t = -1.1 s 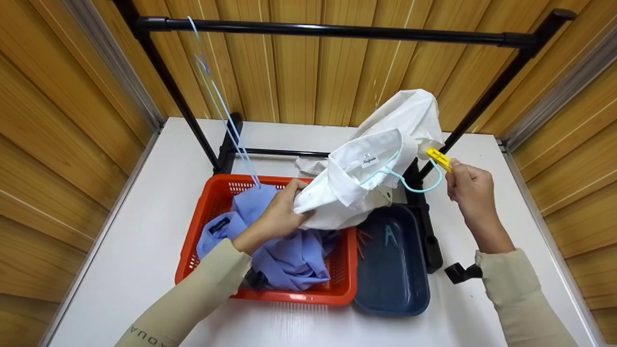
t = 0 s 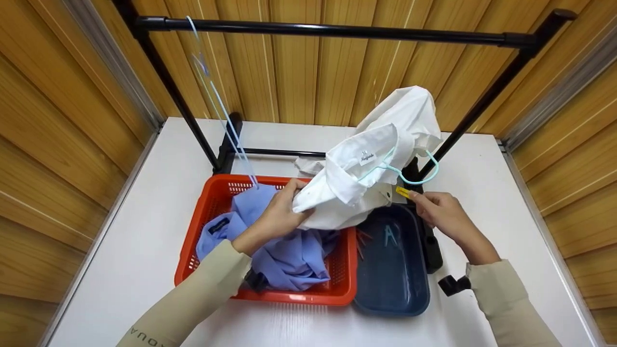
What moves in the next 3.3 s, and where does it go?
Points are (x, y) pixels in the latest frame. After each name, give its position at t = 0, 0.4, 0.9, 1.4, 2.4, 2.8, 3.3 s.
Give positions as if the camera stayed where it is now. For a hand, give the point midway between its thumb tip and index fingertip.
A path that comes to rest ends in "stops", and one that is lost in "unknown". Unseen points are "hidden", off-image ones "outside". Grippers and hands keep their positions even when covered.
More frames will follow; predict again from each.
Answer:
yellow clothespin: (405, 193) (395, 205) (388, 222) (382, 225) (380, 232) stops
right hand: (421, 208) (410, 219) (396, 233) (389, 237) (389, 236) (396, 223) unknown

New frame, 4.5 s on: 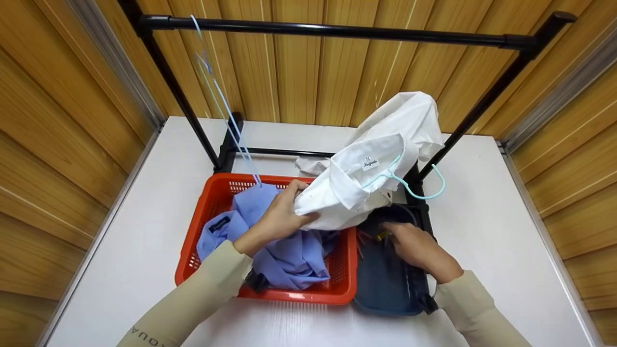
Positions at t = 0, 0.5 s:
yellow clothespin: (382, 237) (382, 250)

